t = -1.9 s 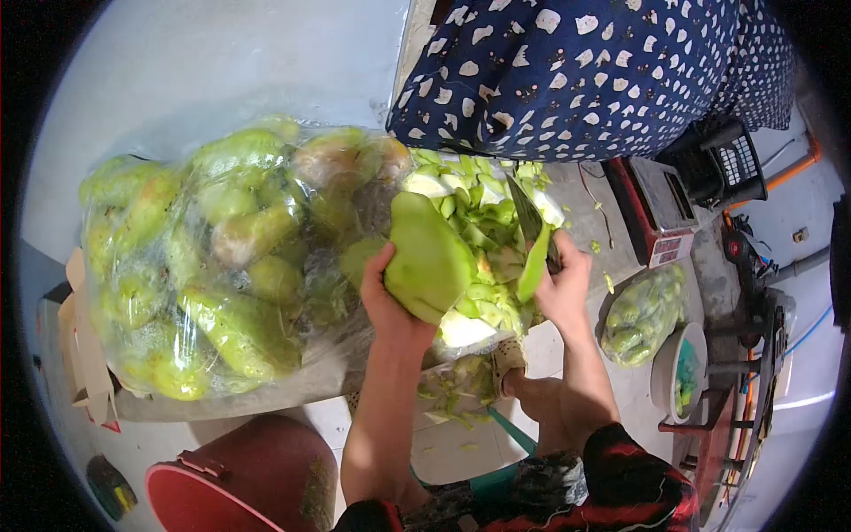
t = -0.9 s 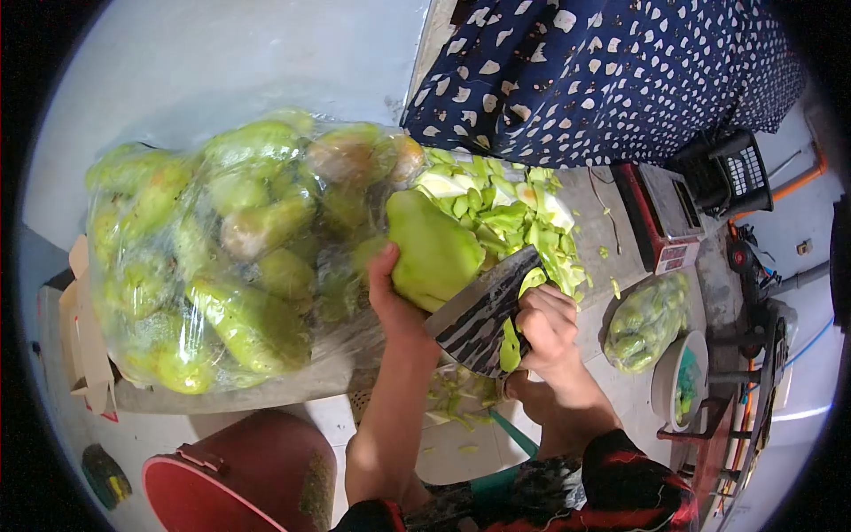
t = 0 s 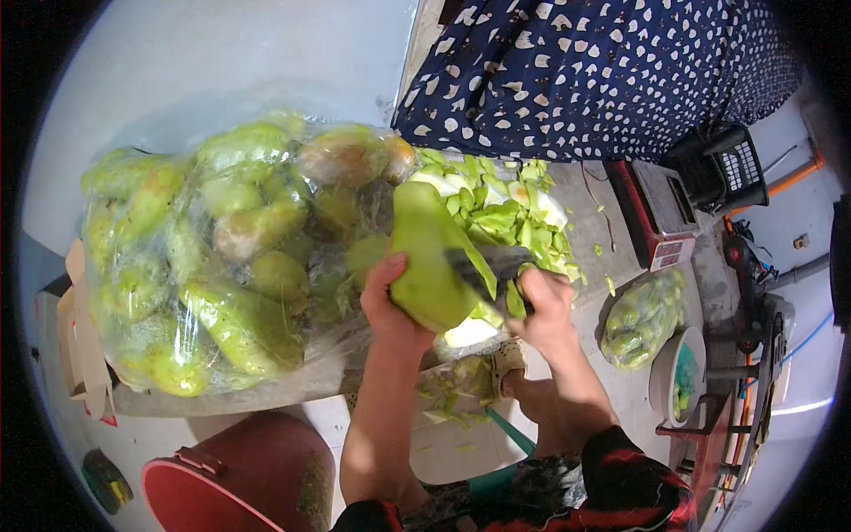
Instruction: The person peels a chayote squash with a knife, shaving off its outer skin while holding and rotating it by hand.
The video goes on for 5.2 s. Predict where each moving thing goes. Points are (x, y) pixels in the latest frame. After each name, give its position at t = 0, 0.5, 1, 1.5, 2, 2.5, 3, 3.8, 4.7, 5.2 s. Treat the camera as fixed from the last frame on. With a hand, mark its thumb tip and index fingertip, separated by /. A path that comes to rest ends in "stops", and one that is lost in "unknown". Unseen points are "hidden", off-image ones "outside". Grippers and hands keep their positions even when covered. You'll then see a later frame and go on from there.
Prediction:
green chayote squash: (433, 261) (444, 269) (459, 275) (439, 254) (434, 249) (426, 253) (441, 263) (446, 260) (429, 253) (446, 255)
cleaver knife with dark patterned blade: (493, 274) (495, 264) (503, 257) (563, 218) (486, 312) (492, 278) (490, 289) (551, 219) (483, 288) (495, 310)
left hand: (388, 253)/(431, 222) (409, 266)/(433, 224) (423, 267)/(457, 232) (394, 242)/(430, 221) (403, 244)/(431, 227) (394, 249)/(417, 223) (419, 261)/(443, 231) (403, 243)/(438, 227) (401, 248)/(427, 225) (423, 254)/(446, 226)
right hand: (504, 304)/(526, 296) (507, 290)/(530, 294) (516, 280)/(531, 273) (546, 243)/(547, 251) (503, 332)/(526, 320) (500, 298)/(523, 298) (501, 303)/(527, 304) (546, 241)/(555, 254) (500, 305)/(523, 306) (511, 332)/(540, 325)

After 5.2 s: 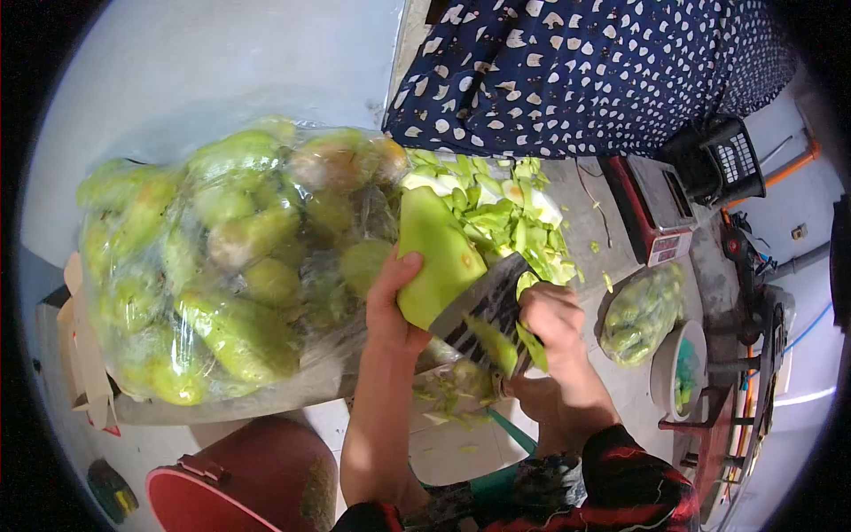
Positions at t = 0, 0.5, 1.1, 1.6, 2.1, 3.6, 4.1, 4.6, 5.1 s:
green chayote squash: (437, 258) (424, 257) (437, 267) (424, 272) (452, 283) (435, 265) (449, 277) (460, 288) (443, 269)
cleaver knife with dark patterned blade: (488, 313) (477, 293) (493, 251) (505, 260) (535, 246) (490, 265) (490, 248) (537, 246) (482, 298)
left hand: (413, 258)/(437, 229) (397, 256)/(421, 232) (403, 260)/(436, 236) (377, 265)/(425, 230) (420, 266)/(456, 245) (396, 246)/(425, 228) (422, 258)/(443, 238) (438, 267)/(466, 245) (420, 256)/(451, 234)
right hand: (505, 334)/(534, 327) (492, 317)/(513, 313) (503, 284)/(517, 269) (507, 296)/(529, 293) (516, 261)/(524, 246) (493, 292)/(517, 289) (503, 283)/(516, 275) (526, 251)/(541, 253) (496, 313)/(521, 306)

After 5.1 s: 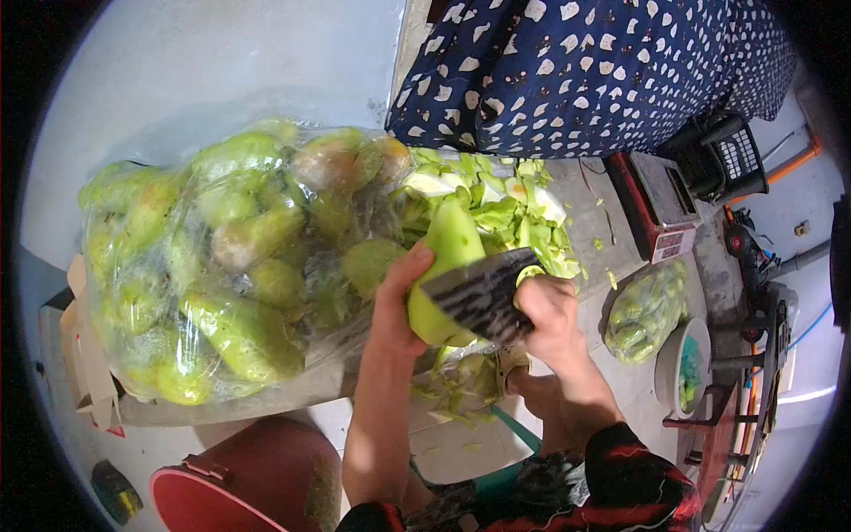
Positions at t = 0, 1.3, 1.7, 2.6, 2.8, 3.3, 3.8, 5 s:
green chayote squash: (447, 266) (422, 261) (422, 261) (418, 261) (419, 259) (445, 278) (431, 270) (420, 257)
cleaver knife with dark patterned blade: (487, 295) (556, 228) (535, 215) (475, 286) (478, 300) (490, 259) (507, 225) (478, 316)
left hand: (424, 254)/(454, 232) (381, 242)/(410, 228) (392, 245)/(412, 229) (389, 251)/(415, 233) (385, 251)/(417, 230) (419, 269)/(444, 231) (389, 259)/(441, 234) (396, 249)/(406, 223)
right hand: (500, 310)/(525, 303) (539, 242)/(539, 260) (535, 243)/(538, 243) (487, 314)/(507, 310) (486, 322)/(514, 316) (498, 290)/(518, 289) (521, 255)/(532, 262) (498, 335)/(517, 323)

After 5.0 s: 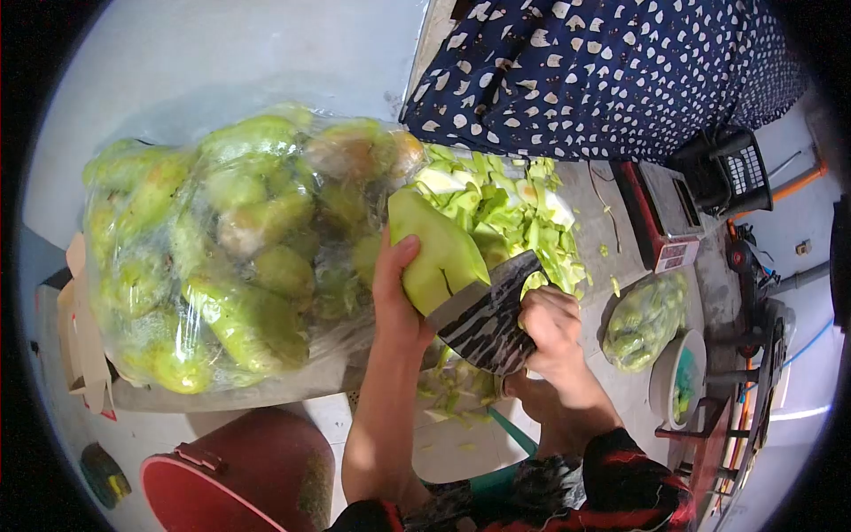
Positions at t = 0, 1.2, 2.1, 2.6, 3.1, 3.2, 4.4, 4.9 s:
green chayote squash: (435, 253) (457, 272) (464, 282) (441, 263) (437, 254) (437, 249) (433, 255) (444, 262)
cleaver knife with dark patterned blade: (489, 315) (505, 294) (513, 246) (510, 288) (500, 264) (497, 304) (501, 293) (503, 301)
left hand: (412, 243)/(421, 218) (442, 270)/(453, 221) (442, 282)/(466, 229) (401, 247)/(441, 227) (394, 236)/(429, 218) (397, 234)/(432, 220) (392, 241)/(423, 223) (410, 256)/(448, 218)
right hand: (507, 336)/(528, 324) (518, 301)/(545, 310) (523, 265)/(536, 268) (522, 298)/(550, 312) (520, 297)/(537, 296) (508, 326)/(533, 315) (505, 314)/(537, 311) (506, 317)/(540, 315)

